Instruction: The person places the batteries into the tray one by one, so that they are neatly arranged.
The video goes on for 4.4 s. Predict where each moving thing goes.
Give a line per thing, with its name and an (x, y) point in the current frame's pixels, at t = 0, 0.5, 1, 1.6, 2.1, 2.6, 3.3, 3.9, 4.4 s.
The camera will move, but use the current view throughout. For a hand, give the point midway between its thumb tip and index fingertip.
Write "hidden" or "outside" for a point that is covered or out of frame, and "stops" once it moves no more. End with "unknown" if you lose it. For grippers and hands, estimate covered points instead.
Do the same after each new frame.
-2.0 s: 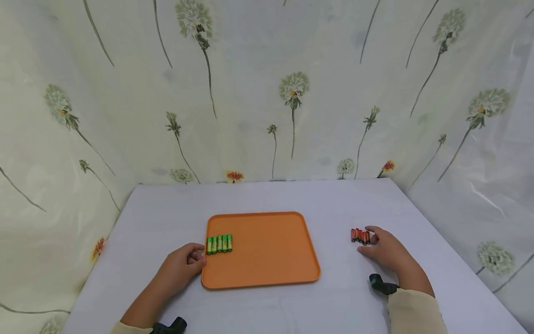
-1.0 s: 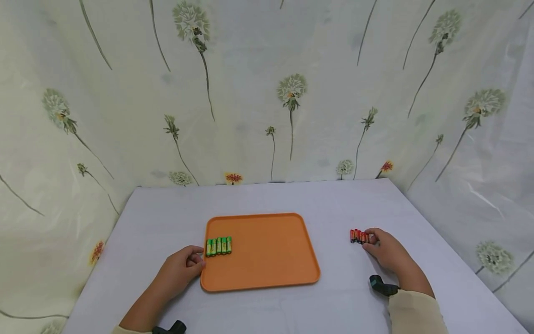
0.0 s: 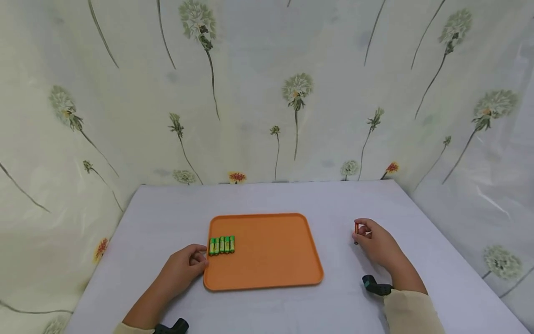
red and black battery: (356, 228) (326, 222) (302, 218) (275, 222) (256, 227) (241, 233) (239, 241) (236, 243) (236, 243)
right hand: (359, 226) (331, 219) (308, 217) (282, 222) (264, 227) (250, 232) (248, 240) stops

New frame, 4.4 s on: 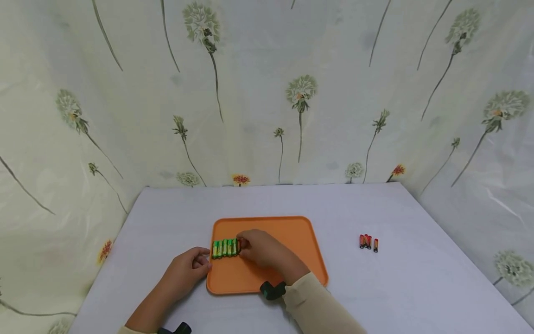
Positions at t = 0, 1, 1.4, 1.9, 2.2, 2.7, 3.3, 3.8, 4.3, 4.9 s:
right hand: (249, 243) (258, 235) (276, 223) (304, 221) (325, 224) (353, 225) (373, 234) (373, 239) (378, 241) (378, 239)

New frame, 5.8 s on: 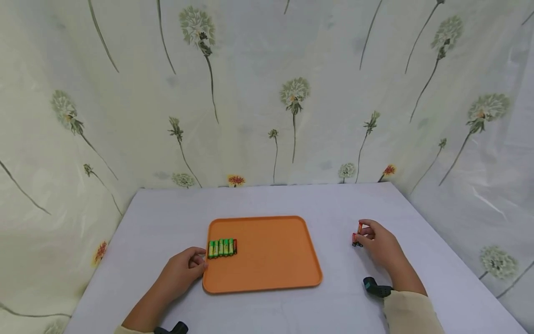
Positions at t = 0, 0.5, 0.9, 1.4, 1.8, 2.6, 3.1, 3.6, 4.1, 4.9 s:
red and black battery: (360, 228) (341, 220) (323, 217) (307, 217) (292, 220) (263, 225) (252, 231) (248, 237) (246, 242) (239, 245)
right hand: (363, 227) (345, 219) (329, 216) (313, 216) (298, 219) (271, 225) (259, 231) (256, 238) (254, 241) (248, 245)

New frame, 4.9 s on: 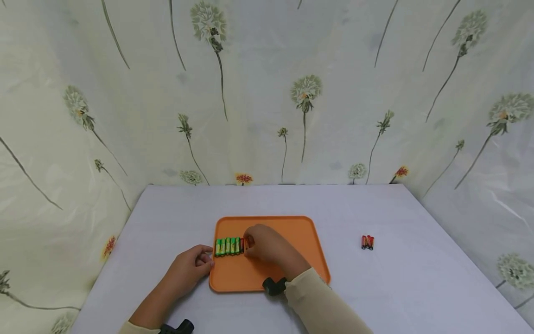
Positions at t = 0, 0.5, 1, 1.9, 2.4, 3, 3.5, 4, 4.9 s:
right hand: (255, 244) (253, 245) (253, 246) (268, 238) (293, 228) (327, 228) (353, 233) (369, 239) (377, 240)

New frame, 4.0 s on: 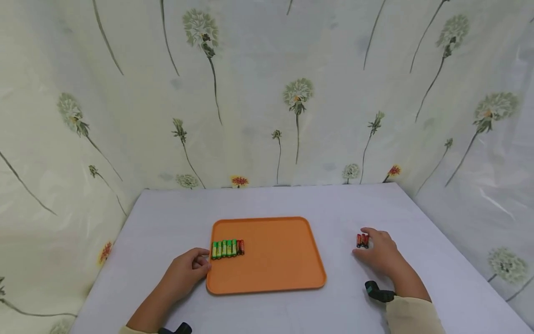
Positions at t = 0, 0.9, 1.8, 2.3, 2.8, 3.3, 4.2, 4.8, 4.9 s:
red and black battery: (366, 241) (367, 240) (368, 239) (367, 235) (344, 222) (315, 217) (275, 223) (261, 225) (258, 227)
right hand: (364, 238) (371, 238) (373, 236) (371, 232) (349, 220) (321, 216) (282, 222) (269, 225) (266, 226)

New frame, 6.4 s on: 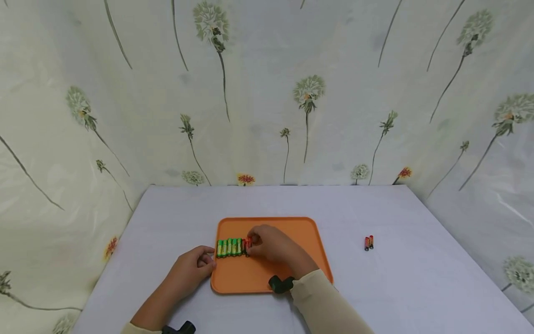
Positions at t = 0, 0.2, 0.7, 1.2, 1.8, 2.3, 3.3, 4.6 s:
right hand: (259, 242) (258, 243) (257, 244) (258, 244) (262, 241) (273, 232) (331, 230) (374, 241)

